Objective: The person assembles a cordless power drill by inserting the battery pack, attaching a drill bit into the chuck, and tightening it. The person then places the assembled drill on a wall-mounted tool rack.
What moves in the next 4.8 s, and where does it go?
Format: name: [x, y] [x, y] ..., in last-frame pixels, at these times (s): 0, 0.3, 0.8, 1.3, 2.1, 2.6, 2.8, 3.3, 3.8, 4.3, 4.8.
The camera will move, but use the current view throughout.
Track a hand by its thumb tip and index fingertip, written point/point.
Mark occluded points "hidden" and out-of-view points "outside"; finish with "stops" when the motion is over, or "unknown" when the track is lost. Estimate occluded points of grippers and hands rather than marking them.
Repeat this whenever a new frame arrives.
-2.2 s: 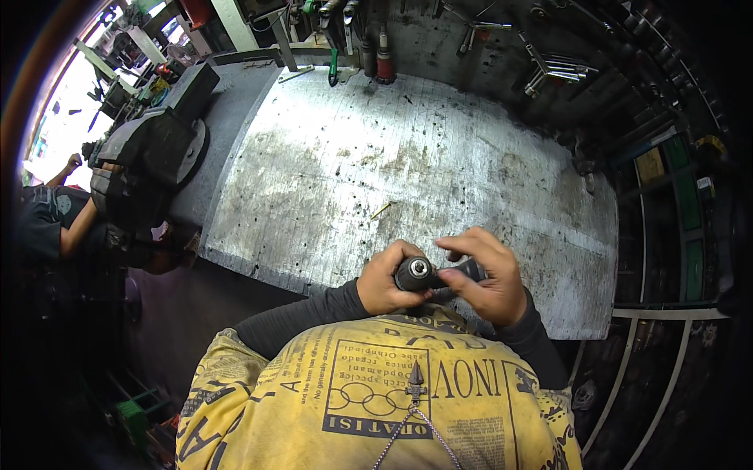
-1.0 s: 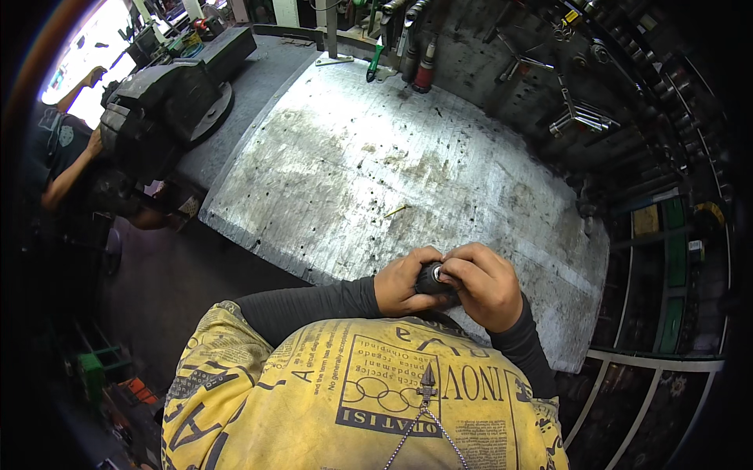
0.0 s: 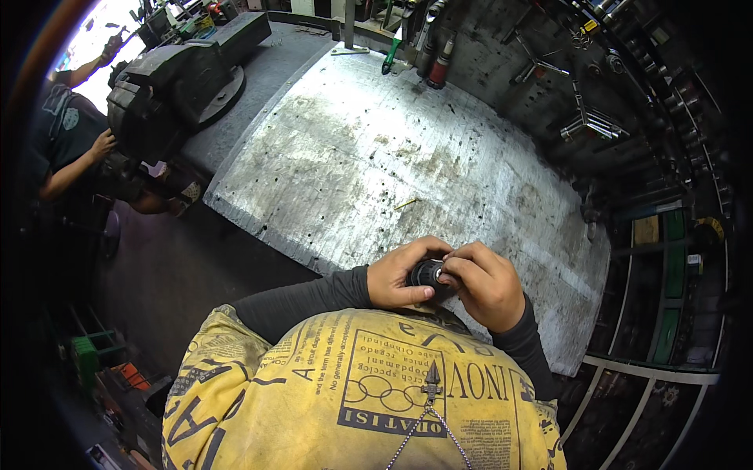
black and red cordless drill: [427, 278] [426, 278] [426, 278] [426, 279] [439, 290] [444, 289] [438, 287] [440, 287] [437, 285] stops
left hand: [433, 301]/[442, 254] [436, 299]/[442, 251] [433, 305]/[446, 255] [430, 306]/[444, 258] [441, 320]/[460, 274] [445, 319]/[457, 271] [435, 320]/[456, 275] [435, 312]/[452, 272] stops
right hand: [445, 277]/[452, 270] [443, 279]/[449, 270] [444, 279]/[450, 272] [443, 286]/[449, 278] [444, 307]/[455, 293] [443, 314]/[457, 297] [443, 314]/[457, 295] [443, 311]/[456, 291] stops

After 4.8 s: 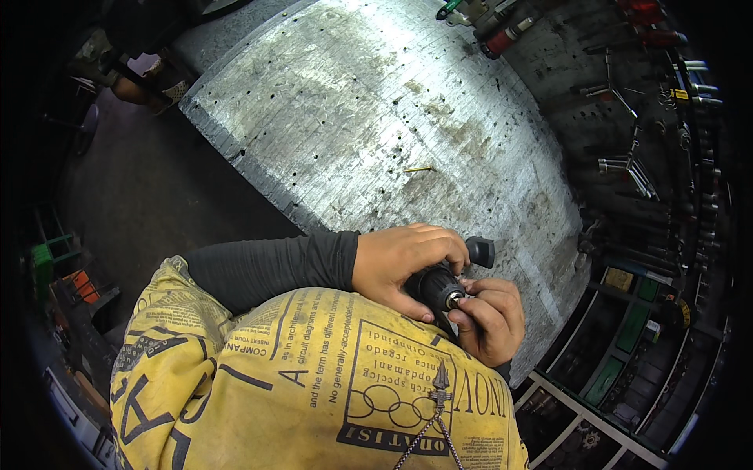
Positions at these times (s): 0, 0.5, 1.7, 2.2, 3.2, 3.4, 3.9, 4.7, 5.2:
black and red cordless drill: [434, 283] [435, 282] [438, 285] [437, 277] [450, 271] [440, 273] [438, 276] [436, 286] [435, 280]
short metal drill bit: [456, 302] [458, 300] [457, 301] [458, 296] [441, 275] [438, 271] [431, 286] stops
left hand: [427, 314]/[463, 273] [428, 316]/[457, 274] [421, 314]/[455, 276] [424, 312]/[462, 266] [434, 300]/[448, 288] [432, 285]/[440, 270] [424, 299]/[435, 285] [415, 299]/[432, 289] [420, 295]/[435, 288]
right hand: [435, 313]/[459, 300] [437, 311]/[461, 300] [438, 309]/[460, 298] [438, 304]/[462, 294] [434, 304]/[467, 246] [422, 302]/[451, 248] [419, 299]/[443, 257] [408, 304]/[434, 269] [406, 305]/[433, 256]

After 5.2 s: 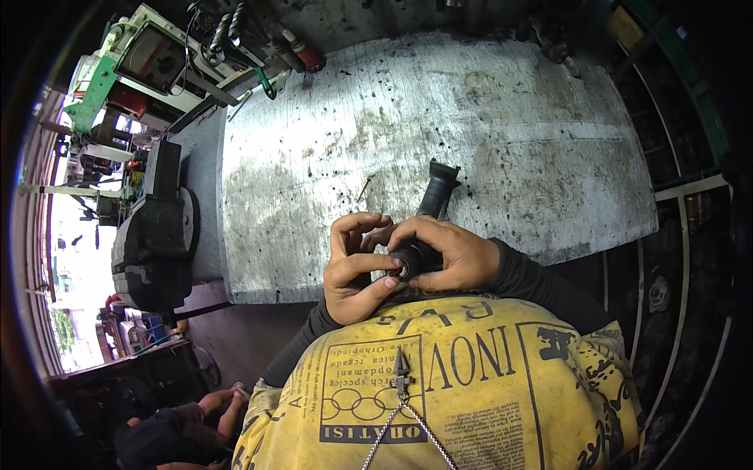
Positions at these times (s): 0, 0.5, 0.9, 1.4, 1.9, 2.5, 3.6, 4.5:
short metal drill bit: [394, 271] [398, 270] [396, 268] [394, 265] [406, 267] [416, 266] stops
left hand: [397, 279]/[397, 266] [400, 279]/[400, 265] [399, 277]/[400, 261] [399, 276]/[398, 259] [407, 277]/[408, 261] [414, 275]/[414, 260] stops
right hand: [415, 290]/[389, 243] [413, 290]/[380, 238] [412, 295]/[379, 240] [411, 295]/[385, 241] [429, 287]/[392, 243] stops

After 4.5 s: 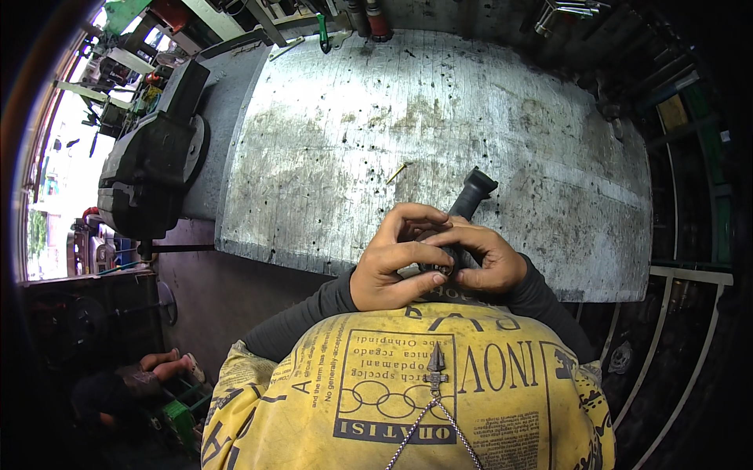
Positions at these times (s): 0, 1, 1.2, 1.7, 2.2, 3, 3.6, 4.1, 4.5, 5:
black and red cordless drill: [455, 253] [456, 255] [456, 252] [455, 252] [457, 252] [445, 255] [448, 244] [482, 210] [488, 244] [481, 241]
short metal drill bit: [445, 269] [445, 272] [444, 269] [445, 269] [445, 269] [445, 267] [474, 227] [524, 146] [558, 202] [535, 215]
left hand: [440, 279]/[449, 266] [441, 281]/[449, 266] [441, 277]/[450, 263] [441, 280]/[448, 265] [441, 277]/[448, 265] [443, 304]/[444, 219] [458, 279]/[459, 189] [498, 255]/[484, 190] [503, 283]/[514, 218] [477, 274]/[475, 222]
right hand: [447, 286]/[428, 242] [443, 288]/[426, 237] [446, 291]/[431, 236] [444, 291]/[422, 236] [446, 294]/[421, 233] [445, 293]/[429, 249] [458, 272]/[450, 215] [489, 218]/[496, 168] [504, 275]/[479, 208] [463, 264]/[474, 205]

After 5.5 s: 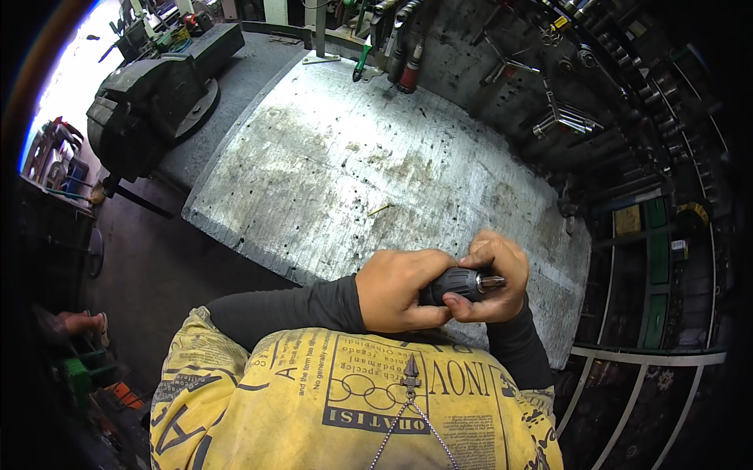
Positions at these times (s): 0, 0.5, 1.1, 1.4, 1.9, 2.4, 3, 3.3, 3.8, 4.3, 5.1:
black and red cordless drill: [447, 288] [443, 285] [401, 247] [408, 260] [457, 277] [573, 313] [567, 310] [555, 304] [548, 300] [564, 311] [532, 334]
short metal drill bit: [493, 282] [486, 285] [413, 156] [395, 168] [427, 180] [589, 217] [563, 240] [541, 247] [540, 246] [559, 243] [539, 264]
left hand: [442, 311]/[447, 274] [441, 303]/[446, 265] [414, 204]/[412, 202] [410, 215]/[409, 213] [430, 263]/[437, 217] [451, 282]/[447, 244] [500, 336]/[501, 314] [490, 338]/[490, 319] [488, 341]/[489, 325] [497, 340]/[498, 324] [537, 354]/[514, 300]
right hand: [440, 300]/[468, 267] [428, 290]/[465, 271] [409, 296]/[432, 232] [427, 279]/[438, 241] [431, 310]/[439, 282] [547, 354]/[546, 309] [558, 342]/[541, 310] [547, 329]/[528, 321] [546, 318]/[524, 302] [548, 345]/[545, 311] [532, 335]/[553, 310]

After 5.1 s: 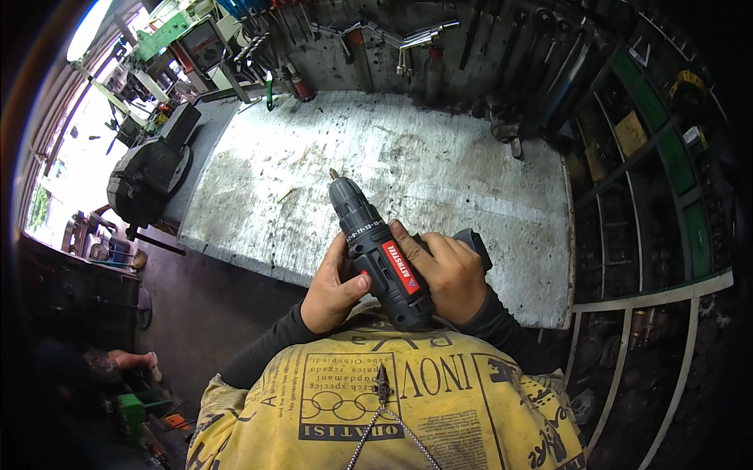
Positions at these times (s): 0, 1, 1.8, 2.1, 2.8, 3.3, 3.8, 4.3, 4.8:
black and red cordless drill: [386, 261] [385, 268] [381, 275] [381, 275] [389, 265] [417, 253] [421, 244] [385, 225] [356, 262]
short metal drill bit: [334, 174] [324, 178] [320, 194] [322, 197] [333, 190] [337, 183] [345, 173] [328, 157] [302, 199]
left hand: [365, 276]/[366, 229] [388, 290]/[367, 236] [381, 293]/[365, 241] [380, 293]/[368, 243] [323, 262]/[360, 239] [315, 274]/[369, 237] [315, 263]/[343, 238] [293, 247]/[305, 219] [261, 215]/[297, 173]
right hand: [408, 267]/[392, 223] [420, 261]/[411, 232] [414, 272]/[398, 238] [410, 274]/[390, 244] [406, 278]/[399, 231] [407, 292]/[403, 269] [402, 290]/[396, 254] [367, 274]/[363, 238] [331, 300]/[331, 286]

